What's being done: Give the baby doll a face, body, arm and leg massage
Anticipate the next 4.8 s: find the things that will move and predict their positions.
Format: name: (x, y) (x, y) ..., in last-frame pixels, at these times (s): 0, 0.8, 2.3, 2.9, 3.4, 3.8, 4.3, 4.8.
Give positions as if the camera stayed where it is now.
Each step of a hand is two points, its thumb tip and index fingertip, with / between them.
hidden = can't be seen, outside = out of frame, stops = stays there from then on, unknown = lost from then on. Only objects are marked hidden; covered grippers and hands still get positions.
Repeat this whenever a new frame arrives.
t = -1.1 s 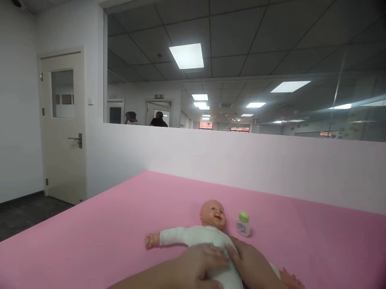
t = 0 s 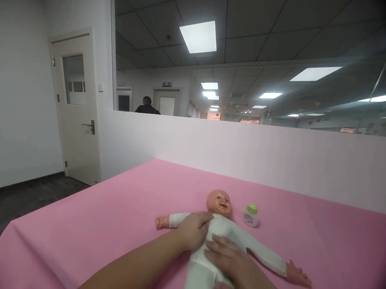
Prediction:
left hand: (209, 224)/(217, 218) (187, 223)/(190, 211) (180, 198)/(179, 199) (178, 196)/(178, 193) (178, 196)/(178, 194) (178, 195)/(178, 196) (180, 196)/(180, 196) (176, 194)/(178, 196)
right hand: (211, 286)/(201, 254) (260, 254)/(261, 253) (272, 236)/(268, 230) (272, 229)/(266, 229) (270, 233)/(270, 234) (268, 229)/(269, 235) (271, 244)/(269, 240) (270, 232)/(267, 235)

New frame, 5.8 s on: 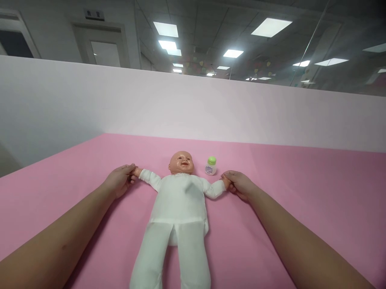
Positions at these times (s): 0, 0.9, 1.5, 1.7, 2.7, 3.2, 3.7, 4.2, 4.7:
baby doll in white onesie: (179, 208) (180, 207) (181, 207) (181, 206) (183, 206) (184, 206) (182, 206) (181, 202) (179, 190)
left hand: (136, 165)/(137, 168) (137, 167)/(140, 169) (139, 166)/(137, 170) (137, 166)/(140, 168) (140, 169)/(142, 167) (142, 165)/(141, 169) (142, 170)/(142, 167) (139, 168)/(133, 168) (136, 170)/(135, 168)
right hand: (224, 174)/(224, 179) (224, 174)/(224, 179) (225, 185)/(226, 184) (224, 175)/(224, 181) (225, 176)/(225, 180) (225, 177)/(229, 182) (227, 180)/(224, 178) (232, 171)/(234, 174) (232, 177)/(231, 172)

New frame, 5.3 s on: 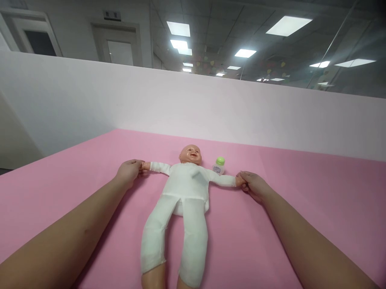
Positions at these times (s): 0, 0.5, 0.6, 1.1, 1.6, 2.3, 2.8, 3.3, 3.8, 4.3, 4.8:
baby doll in white onesie: (186, 188) (186, 188) (187, 188) (187, 188) (192, 195) (192, 198) stops
left hand: (145, 164)/(144, 163) (149, 163)/(149, 160) (154, 164)/(155, 162) (154, 163)/(154, 163) (148, 160)/(148, 164) (177, 184)/(184, 173) (174, 172)/(175, 166) (162, 162)/(162, 165) (178, 196)/(189, 185) (165, 167)/(163, 167) (163, 166)/(159, 164)
right hand: (239, 173)/(240, 179) (238, 174)/(236, 172) (234, 174)/(233, 173) (230, 175)/(230, 175) (233, 176)/(233, 177) (214, 188)/(204, 175) (221, 179)/(219, 168) (227, 175)/(230, 168) (217, 193)/(203, 186) (228, 173)/(229, 169) (229, 172)/(231, 168)

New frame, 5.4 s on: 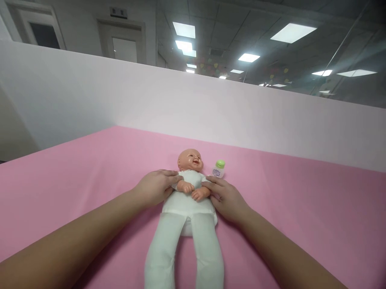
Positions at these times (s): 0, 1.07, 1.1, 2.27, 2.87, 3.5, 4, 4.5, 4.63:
left hand: (174, 189)/(184, 179) (165, 169)/(164, 166) (167, 173)/(167, 169) (159, 164)/(156, 169) (169, 188)/(177, 186) (159, 164)/(156, 169) (167, 170)/(164, 171) unknown
right hand: (212, 194)/(201, 184) (227, 179)/(229, 171) (224, 181)/(224, 173) (230, 180)/(240, 174) (211, 199)/(199, 191) (233, 172)/(235, 170) (228, 175)/(238, 165) (208, 198)/(200, 191) (211, 190)/(208, 178)

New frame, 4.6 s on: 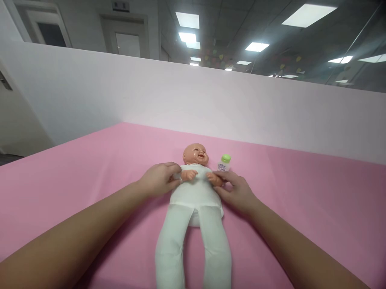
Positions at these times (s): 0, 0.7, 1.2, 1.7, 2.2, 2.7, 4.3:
left hand: (180, 178)/(179, 177) (164, 158)/(159, 156) (178, 183)/(184, 184) (181, 174)/(183, 167) (156, 159)/(150, 154) (162, 159)/(156, 149) (159, 157)/(154, 154)
right hand: (217, 184)/(214, 172) (238, 170)/(248, 162) (215, 191)/(206, 191) (219, 182)/(217, 174) (239, 173)/(246, 167) (236, 171)/(245, 159) (240, 167)/(249, 163)

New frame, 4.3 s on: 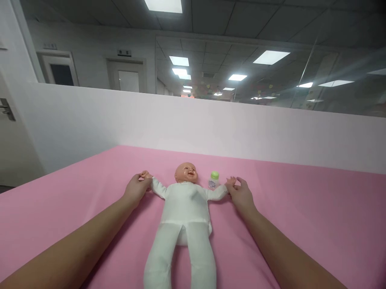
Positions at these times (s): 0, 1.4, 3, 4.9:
right hand: (227, 182)/(236, 178) (225, 184)/(230, 183) (206, 195)/(205, 186) (204, 199)/(201, 196)

